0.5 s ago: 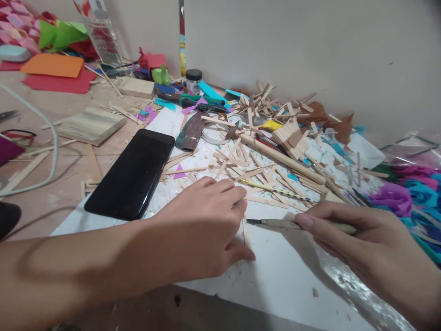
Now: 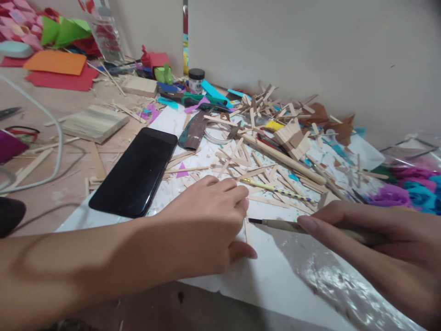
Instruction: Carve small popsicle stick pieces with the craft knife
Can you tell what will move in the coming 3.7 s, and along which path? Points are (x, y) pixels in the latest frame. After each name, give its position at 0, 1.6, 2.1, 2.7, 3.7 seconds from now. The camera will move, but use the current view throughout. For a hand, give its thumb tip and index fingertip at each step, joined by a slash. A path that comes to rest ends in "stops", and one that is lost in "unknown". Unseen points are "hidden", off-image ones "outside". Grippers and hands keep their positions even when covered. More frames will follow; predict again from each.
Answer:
wooden-handled craft knife: (311, 229) (305, 221) (297, 222) (307, 223) (312, 229)
right hand: (301, 226)/(309, 239) (291, 208)/(302, 230) (292, 206)/(311, 240) (295, 213)/(302, 229) (290, 215)/(310, 251)

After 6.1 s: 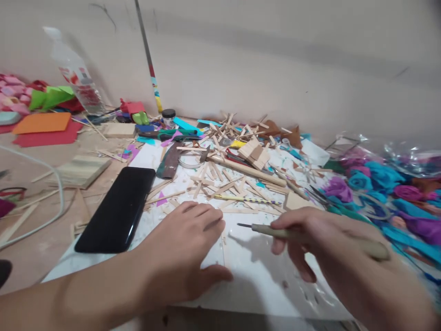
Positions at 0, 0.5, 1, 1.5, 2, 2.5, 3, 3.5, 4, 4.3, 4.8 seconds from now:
wooden-handled craft knife: (307, 238) (281, 250) (280, 245) (276, 243) (278, 252) (278, 249) (275, 245) (282, 240) (275, 235) (274, 235) (266, 236)
small popsicle stick piece: (225, 248) (226, 257) (227, 258) (227, 257) (226, 258) (226, 258) (226, 259) (234, 250) (231, 240) stops
left hand: (233, 273)/(221, 237) (230, 274)/(221, 244) (231, 276)/(221, 243) (230, 275)/(220, 243) (230, 276)/(220, 243) (231, 276)/(220, 245) (229, 276)/(220, 243) (207, 230)/(217, 241) (207, 231)/(207, 249) (202, 232)/(208, 250) (205, 228)/(212, 247)
right hand: (282, 229)/(272, 232) (247, 239)/(248, 251) (245, 244)/(247, 243) (247, 235)/(250, 255) (245, 238)/(250, 261) (246, 245)/(247, 248) (247, 238)/(250, 256) (258, 235)/(265, 241) (267, 228)/(264, 230) (265, 232)/(262, 233) (260, 230)/(253, 235)

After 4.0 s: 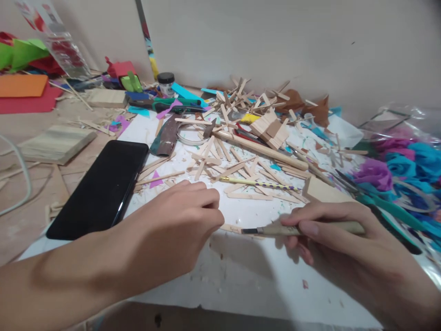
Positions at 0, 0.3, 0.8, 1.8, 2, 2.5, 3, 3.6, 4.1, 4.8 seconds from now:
wooden-handled craft knife: (302, 230) (298, 229) (288, 230) (280, 232) (289, 230) (308, 227) (299, 232) (295, 233) (278, 224) (286, 226)
small popsicle stick piece: (240, 231) (240, 231) (242, 233) (241, 235) (242, 235) (249, 262) (248, 267) (250, 272) stops
left hand: (210, 220)/(210, 240) (205, 220)/(212, 241) (208, 216)/(217, 237) (203, 219)/(217, 238) (203, 218)/(218, 235) (207, 226)/(217, 250) (210, 239)/(221, 259) (216, 248)/(211, 266) (206, 236)/(217, 260) (207, 239)/(215, 262)
right hand: (291, 222)/(285, 222) (287, 225)/(280, 225) (280, 223)/(268, 227) (274, 225)/(263, 230) (283, 219)/(272, 225) (289, 230)/(289, 238) (284, 228)/(269, 244) (258, 232)/(266, 256) (257, 219)/(260, 236) (270, 222)/(265, 235)

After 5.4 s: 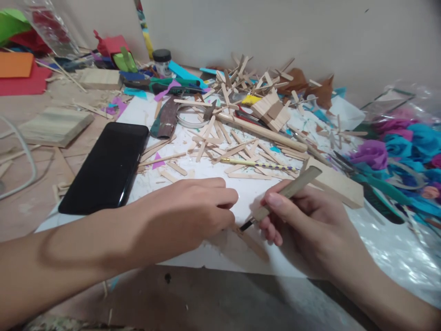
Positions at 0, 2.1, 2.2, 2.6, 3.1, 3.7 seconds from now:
wooden-handled craft knife: (280, 198) (295, 199) (297, 198) (298, 200) (301, 201) (312, 200)
small popsicle stick piece: (249, 242) (251, 232) (251, 232) (252, 230) (249, 225) (239, 232)
left hand: (215, 212)/(216, 231) (218, 237)/(218, 235) unknown
right hand: (265, 195)/(264, 208) (272, 192)/(271, 207) (272, 192)/(273, 208) (275, 194)/(275, 209) (275, 191)/(275, 210) (289, 190)/(285, 203)

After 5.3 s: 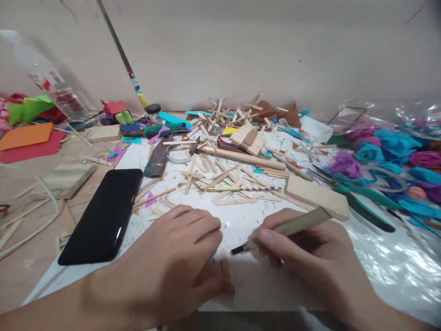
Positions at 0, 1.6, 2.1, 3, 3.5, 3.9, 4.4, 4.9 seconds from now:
wooden-handled craft knife: (281, 231) hidden hidden (267, 236) (269, 238) (274, 242) (273, 239) (268, 239)
left hand: (227, 279)/(219, 252) (245, 296)/(219, 248) (243, 295)/(217, 251) (227, 271)/(219, 248) (233, 280)/(220, 246) (228, 276)/(220, 248) (232, 285)/(219, 250) (232, 284)/(217, 253)

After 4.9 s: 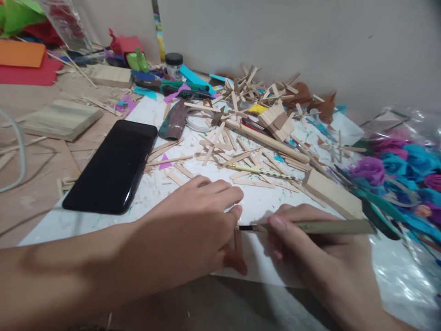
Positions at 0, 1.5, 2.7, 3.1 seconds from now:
wooden-handled craft knife: (307, 227) (309, 227) (319, 246) (307, 229)
right hand: (267, 213)/(269, 235) (279, 217)/(275, 237) (265, 222)/(272, 258) (275, 218)/(273, 225)

